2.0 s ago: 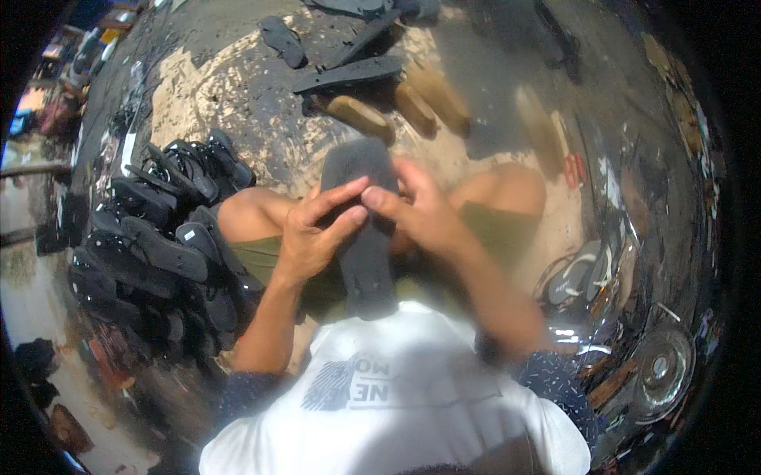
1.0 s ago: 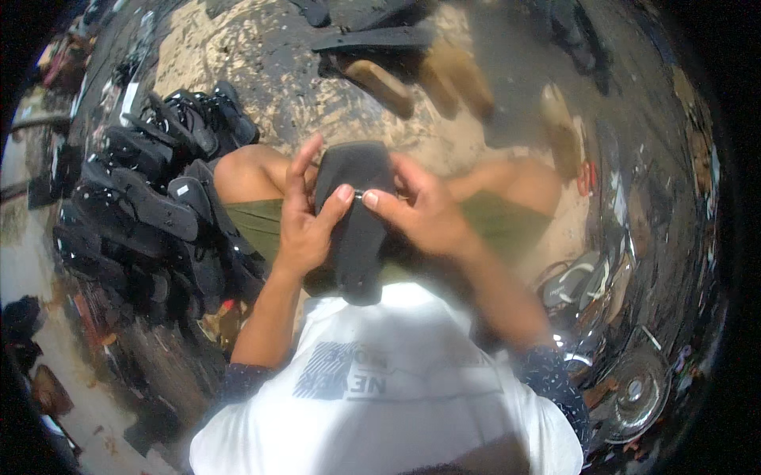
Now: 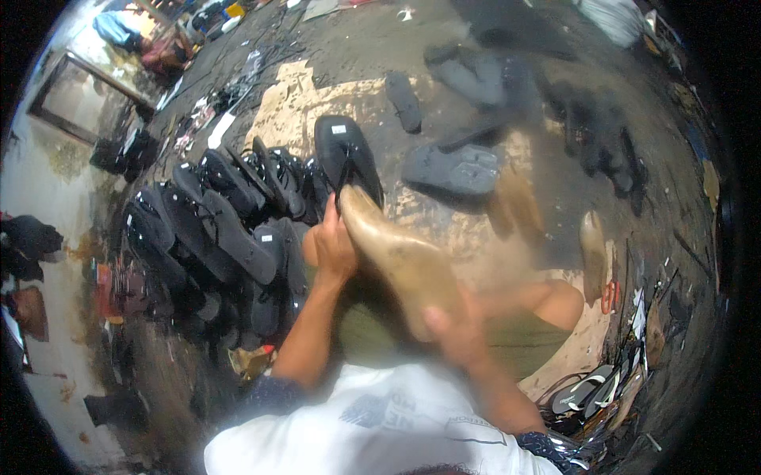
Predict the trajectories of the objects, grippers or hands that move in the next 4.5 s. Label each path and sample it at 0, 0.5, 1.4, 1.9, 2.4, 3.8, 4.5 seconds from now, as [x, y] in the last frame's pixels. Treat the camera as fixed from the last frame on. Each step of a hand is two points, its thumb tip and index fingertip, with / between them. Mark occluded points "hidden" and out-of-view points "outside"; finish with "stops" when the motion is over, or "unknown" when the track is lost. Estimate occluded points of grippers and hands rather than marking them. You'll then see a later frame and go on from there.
black flip-flop: [346, 164] [311, 184] [393, 258] [405, 313] [386, 315] [409, 218] [179, 185]
wooden shoe last: [402, 261] [375, 244] [404, 270] [423, 336] [411, 337] hidden [405, 247]
left hand: [342, 213]/[337, 197] [246, 151]/[289, 112] [433, 303]/[382, 237] [370, 321]/[400, 316] [365, 354]/[384, 356] [411, 276]/[388, 238] [162, 181]/[162, 178]
right hand: [428, 310]/[437, 275] [395, 307]/[419, 262] [412, 258]/[414, 215] [462, 258]/[429, 259] [438, 252]/[406, 252] [420, 277]/[425, 244] [414, 272]/[415, 250]

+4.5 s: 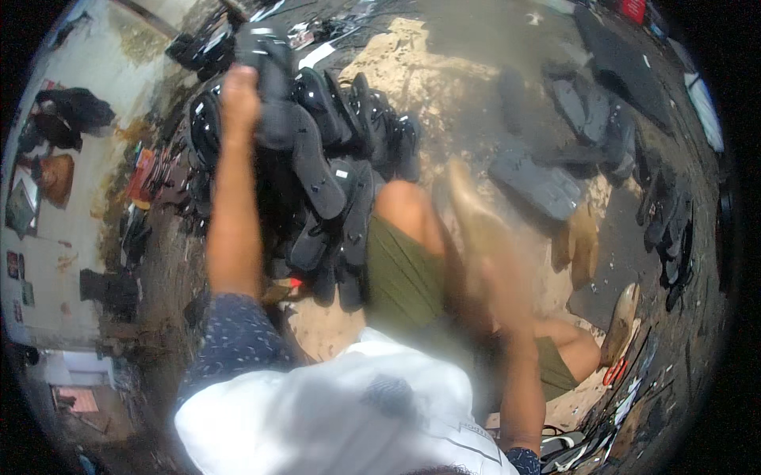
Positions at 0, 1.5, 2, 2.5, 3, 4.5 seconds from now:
black flip-flop: [269, 85] hidden hidden hidden hidden [227, 103]
black flip-flop: [534, 185] [504, 291] [450, 297] [473, 243] [377, 179] [440, 183]
wooden shoe last: [482, 232] [522, 250] stops
wooden shoe last: [620, 324] [620, 324] [620, 324] [620, 324] [622, 320] [497, 224]
left hand: [252, 75]/[252, 73] [539, 254]/[547, 241] [480, 271]/[490, 229] [469, 293]/[477, 229] [379, 201]/[371, 186] [450, 125]/[472, 103]
right hand: [480, 260]/[486, 239] [549, 267]/[549, 254] [491, 281]/[497, 269] [503, 237]/[505, 230] [614, 314]/[629, 314] [482, 286]/[521, 261]

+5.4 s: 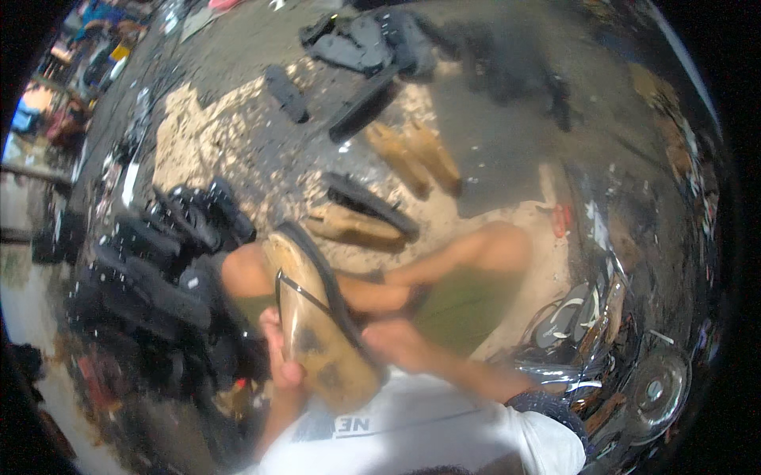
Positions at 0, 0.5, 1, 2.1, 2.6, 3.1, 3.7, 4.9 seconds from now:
black flip-flop: [327, 285] [312, 312] [324, 316] [305, 315] [301, 242] [324, 218] [257, 167] [242, 198]
black flip-flop: [369, 203] [369, 203] [369, 203] [369, 203] [369, 203] [369, 203] hidden [364, 299]
wooden shoe last: [315, 332] [346, 327] [357, 328] [336, 333] [284, 296] [300, 238] [315, 192] [515, 186]
left hand: [298, 369]/[278, 311] [293, 330]/[335, 324] [306, 349]/[346, 345] [315, 357]/[304, 334] [240, 319]/[270, 225] [345, 279]/[312, 234] [264, 155]/[269, 158] [353, 296]/[351, 278]
right hand: [367, 329]/[369, 347] [361, 239]/[326, 251] [373, 231]/[320, 251] [335, 239]/[314, 260] [368, 299]/[317, 301] [366, 275]/[359, 239] [361, 207]/[366, 191] [362, 285]/[359, 269]

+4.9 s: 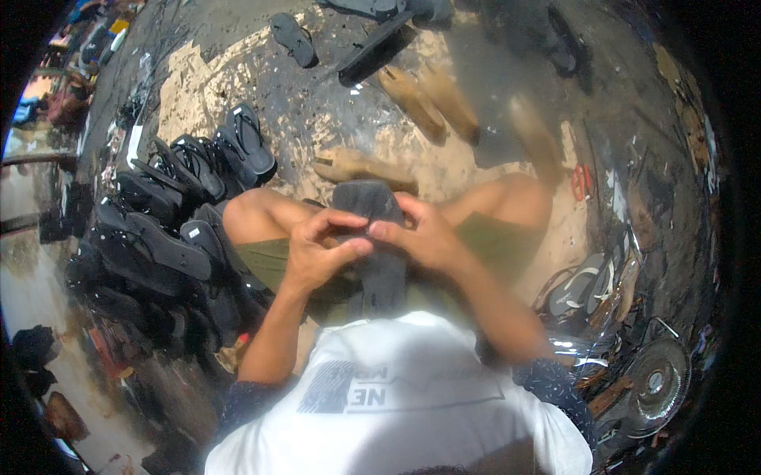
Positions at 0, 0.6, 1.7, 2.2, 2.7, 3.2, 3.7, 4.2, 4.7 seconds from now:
black flip-flop: [373, 247] [388, 243] [397, 158] [302, 124] [254, 113] [234, 136] [228, 171] [296, 141] [301, 76]
wooden shoe last: [536, 139] [536, 139] [536, 139] [493, 104] [333, 175] [326, 180] [306, 189] [314, 150] [286, 136]
left hand: [362, 240]/[361, 221] [364, 242]/[372, 228] [392, 219]/[377, 165] [304, 143]/[285, 127] [284, 192]/[260, 158] [238, 121]/[214, 62] [235, 168]/[219, 91] [341, 177]/[280, 135] [230, 171]/[260, 81]
right hand: [373, 227]/[370, 212] [378, 244]/[380, 205] [457, 117]/[457, 107] [518, 150]/[522, 134] [365, 237]/[379, 189] [358, 247]/[373, 196] [342, 263]/[364, 215] [326, 157]/[331, 114] [379, 156]/[310, 168]

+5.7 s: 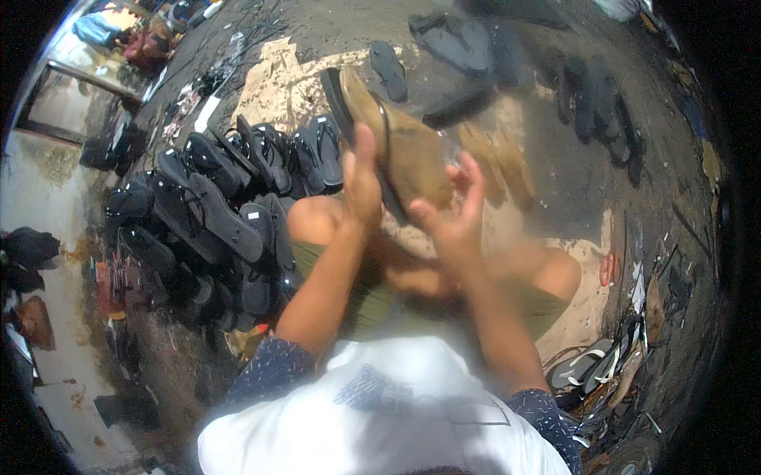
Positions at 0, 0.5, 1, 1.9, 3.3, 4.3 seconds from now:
black flip-flop: [357, 142] [366, 150] [307, 153] stops
black flip-flop: [458, 107] [458, 107] [483, 147] [423, 271] [321, 162] [421, 150]
wooden shoe last: [404, 148] [450, 170] [444, 151] [444, 151] [384, 207] [393, 169]
left hand: [357, 129]/[381, 117] [366, 97]/[355, 93] [444, 187]/[446, 190] [414, 229]/[401, 189] [282, 113]/[321, 79] [402, 196]/[354, 136]
right hand: [414, 190]/[451, 155] [443, 176]/[454, 165] [510, 137]/[515, 141] [431, 241]/[433, 219] [396, 274]/[423, 229] [444, 168]/[437, 141]

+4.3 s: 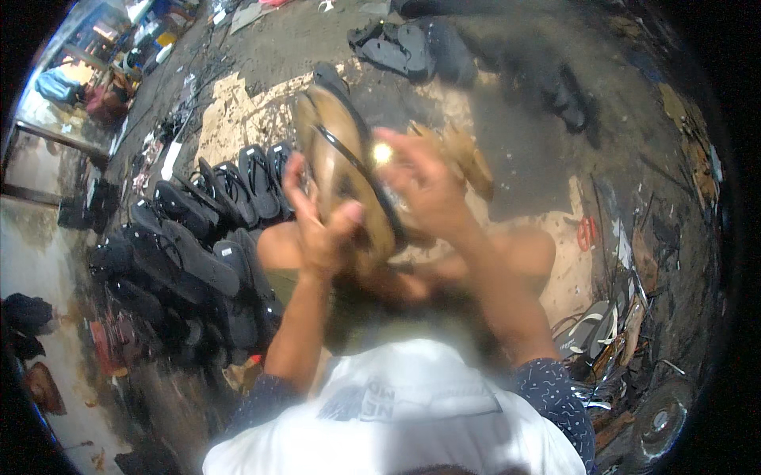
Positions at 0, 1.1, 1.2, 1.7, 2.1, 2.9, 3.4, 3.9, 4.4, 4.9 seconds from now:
black flip-flop: [366, 160] [330, 146] [316, 146] [247, 182] stops
black flip-flop: [329, 78] [329, 78] [329, 78] [329, 78] [328, 95] [361, 269] [378, 284] [364, 184] [303, 192] [276, 145]
wooden shoe last: [342, 184] [373, 165] [362, 159] [400, 171] [408, 150] [408, 150] [408, 150] [408, 150] [404, 162] [363, 216]
left hand: [350, 207]/[299, 160] [328, 209]/[313, 162] [306, 200]/[312, 155] [233, 183]/[218, 172] [261, 168]/[255, 155] [393, 267]/[391, 240] [380, 271]/[378, 251] [375, 250]/[346, 197] [302, 215]/[310, 220] [299, 183]/[274, 172]
right hand: [387, 173]/[378, 149] [361, 220]/[401, 166] [359, 222]/[402, 166] [396, 177]/[408, 157] [342, 113]/[354, 108] [393, 250]/[395, 228] [389, 263]/[390, 242] [366, 170]/[383, 150] [414, 184]/[422, 158] [406, 252]/[410, 218]

